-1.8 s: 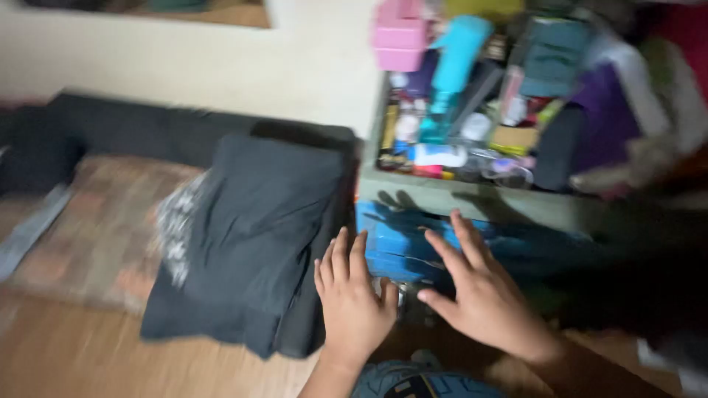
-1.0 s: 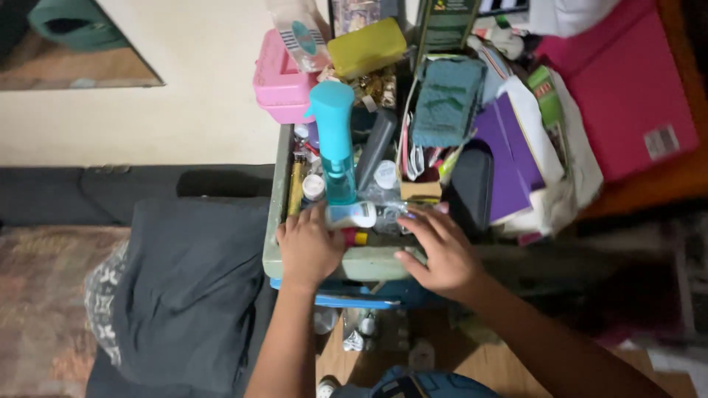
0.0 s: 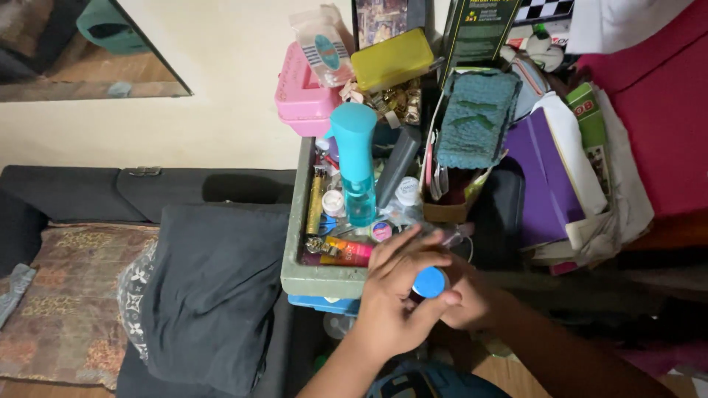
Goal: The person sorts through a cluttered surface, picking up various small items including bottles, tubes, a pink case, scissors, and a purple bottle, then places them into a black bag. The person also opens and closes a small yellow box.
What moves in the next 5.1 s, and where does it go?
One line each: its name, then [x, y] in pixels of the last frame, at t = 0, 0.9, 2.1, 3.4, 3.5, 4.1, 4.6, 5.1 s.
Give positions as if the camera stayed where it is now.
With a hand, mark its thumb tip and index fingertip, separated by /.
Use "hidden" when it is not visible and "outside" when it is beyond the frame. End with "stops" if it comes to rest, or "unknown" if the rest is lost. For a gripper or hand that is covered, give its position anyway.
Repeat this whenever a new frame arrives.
white bottle with blue cap: [430, 284] [483, 337] [255, 244] [175, 214] [164, 229] [218, 295] [227, 301] [227, 301]
teal spray bottle: [355, 164] [355, 164] [364, 153] [209, 211] [195, 224] [223, 275] [229, 273] [229, 273]
left hand: [454, 294]/[438, 256] [422, 275]/[430, 254] [237, 222]/[254, 215] [225, 243]/[205, 207] [213, 250]/[198, 224] [242, 289]/[207, 289] [226, 274]/[182, 281] [334, 221]/[300, 167]
right hand: [414, 300]/[406, 271] [473, 348]/[462, 319] [332, 155]/[355, 137] [202, 232]/[217, 204] [188, 243]/[202, 226] [220, 306]/[237, 294] [211, 283]/[236, 252] [340, 213]/[361, 156]

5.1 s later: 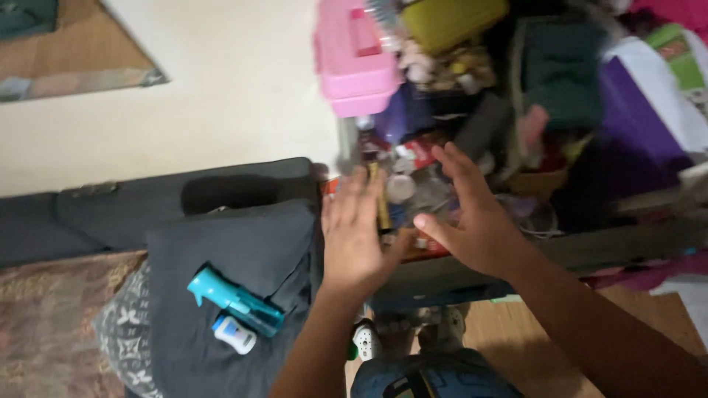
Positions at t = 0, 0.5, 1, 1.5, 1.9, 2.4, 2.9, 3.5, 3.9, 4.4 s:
pink and orange tube with yellow cap: [426, 247] [435, 244] [468, 226] [246, 322] [206, 343] [380, 107] [401, 117] [291, 291] [239, 360] [234, 352]
metal wristwatch: hidden [427, 213] [407, 216] [283, 321] [212, 324] [423, 71] [458, 40] hidden hidden hidden
left hand: [406, 229]/[363, 169] [422, 221]/[422, 214] [414, 224]/[393, 186] [263, 308]/[252, 291] [216, 330]/[209, 313] [383, 69]/[385, 68] [379, 82]/[384, 81] [271, 270]/[278, 261] [220, 343]/[228, 336] [212, 347]/[213, 342]
right hand: [419, 220]/[437, 147] [462, 252]/[465, 234] [472, 205]/[464, 193] [271, 273]/[270, 268] [231, 329]/[224, 326] [438, 74]/[430, 66] [447, 52]/[451, 41] [298, 271]/[297, 263] [263, 335]/[261, 329] [269, 356]/[265, 342]

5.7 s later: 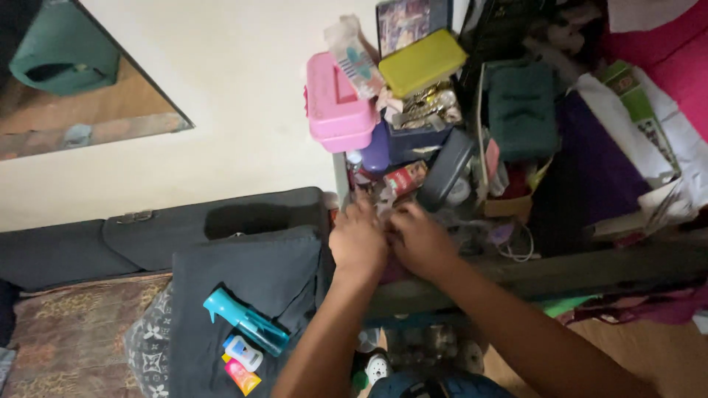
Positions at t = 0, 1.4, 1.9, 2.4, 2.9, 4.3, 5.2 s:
small white jar: hidden [372, 228] [379, 232] hidden hidden hidden [430, 249]
small pink jar with blue label: hidden [429, 238] [393, 228] [379, 252] [387, 247] [427, 236] [407, 248]
left hand: [372, 216]/[357, 190] [386, 239]/[361, 215] [391, 246]/[376, 213] [366, 226]/[382, 223] [363, 239]/[365, 231] [430, 248]/[421, 221] [324, 106]/[315, 117]
right hand: [392, 236]/[389, 217] [426, 253]/[428, 233] [387, 239]/[383, 215] [388, 253]/[373, 233] [387, 262]/[389, 243] [449, 255]/[444, 213] [403, 260]/[415, 210]

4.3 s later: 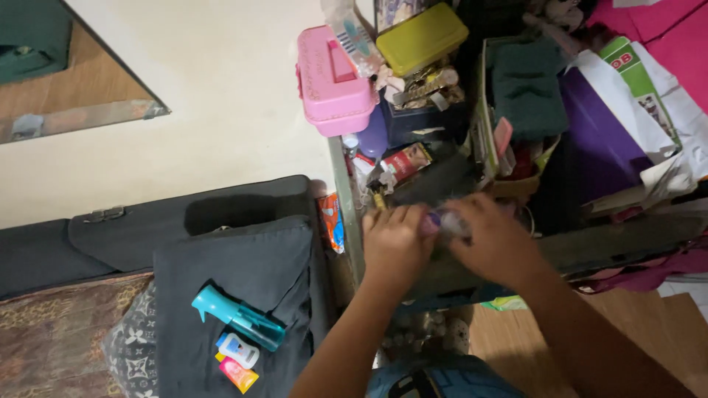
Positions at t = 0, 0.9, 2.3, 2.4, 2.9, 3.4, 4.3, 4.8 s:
small pink jar with blue label: [430, 223] [411, 236] hidden hidden hidden hidden [331, 290] [214, 333]
pink plastic case with handle: [335, 82] [335, 89] [362, 250] [363, 253] [364, 250] [362, 285] [329, 274] [273, 291]
left hand: [434, 236]/[425, 208] [318, 90]/[306, 103] [327, 279]/[329, 271] [319, 276]/[324, 269] [323, 196]/[332, 186] [310, 237]/[331, 226] [276, 255]/[287, 240] [217, 295]/[214, 267]
right hand: [453, 241]/[447, 199] [407, 249]/[418, 197] [445, 238]/[428, 205] [472, 211]/[437, 189] [440, 162]/[412, 163] [429, 239]/[422, 203] [355, 293]/[331, 261] [407, 233]/[408, 199]

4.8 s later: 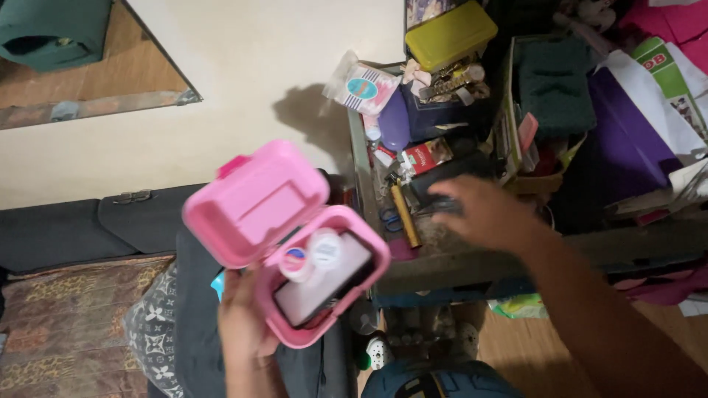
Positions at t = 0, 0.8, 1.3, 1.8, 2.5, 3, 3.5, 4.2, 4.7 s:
pink plastic case with handle: [310, 260] [323, 254] [295, 253] [328, 241] [337, 252] [213, 318] [181, 335] [193, 326] [187, 321]
gold hair trimmer: [404, 213] [334, 279] [308, 268] [308, 268] hidden hidden hidden hidden hidden
long dark gray case: [448, 177] [448, 177] [438, 187] [437, 189] [435, 221] [295, 266] [241, 328] [240, 317] [248, 308]
left hand: [255, 263]/[251, 239] [273, 255]/[270, 239] [238, 265]/[231, 245] [274, 250]/[261, 231] [300, 275]/[278, 242] [201, 353]/[184, 345] [191, 353]/[185, 359] [203, 340]/[191, 364] [189, 337]/[151, 368]
right hand: [435, 218]/[435, 188] [370, 280]/[351, 258] [438, 207]/[417, 176] [432, 166]/[409, 164] [459, 189]/[418, 194] [284, 250]/[277, 245] [215, 318]/[221, 321] [213, 317]/[221, 306] [223, 301]/[232, 289]

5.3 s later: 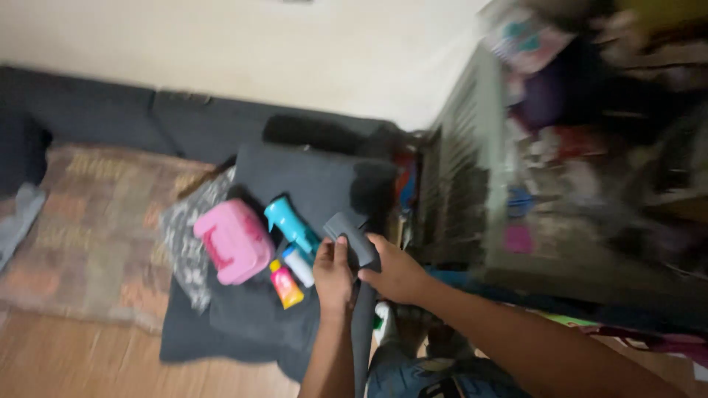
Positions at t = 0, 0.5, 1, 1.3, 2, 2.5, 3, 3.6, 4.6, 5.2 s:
long dark gray case: [351, 240] [319, 212] [325, 221] stops
small blue-handled scissors: [520, 201] [520, 201] [540, 208] [552, 212] [584, 222] [623, 231] [553, 227] [539, 227] [570, 126] [525, 137]
thin silver pen-like tool: hidden hidden hidden hidden [653, 210] [631, 217] [616, 240] outside hidden hidden
left hand: [340, 239]/[343, 235] [325, 285]/[303, 273] [464, 224]/[457, 208] [564, 189]/[557, 184] [599, 195]/[590, 196] [644, 228]/[631, 209] [583, 221]/[575, 220] [556, 243]/[555, 216] [543, 197]/[530, 181] [402, 221]/[391, 211]
right hand: [362, 276]/[370, 227] [330, 223]/[337, 198] [525, 215]/[523, 211] [586, 216]/[592, 206] [671, 220]/[644, 193] [653, 249]/[654, 245] [646, 253]/[656, 244] outside [572, 149]/[588, 126] [541, 165]/[542, 131]

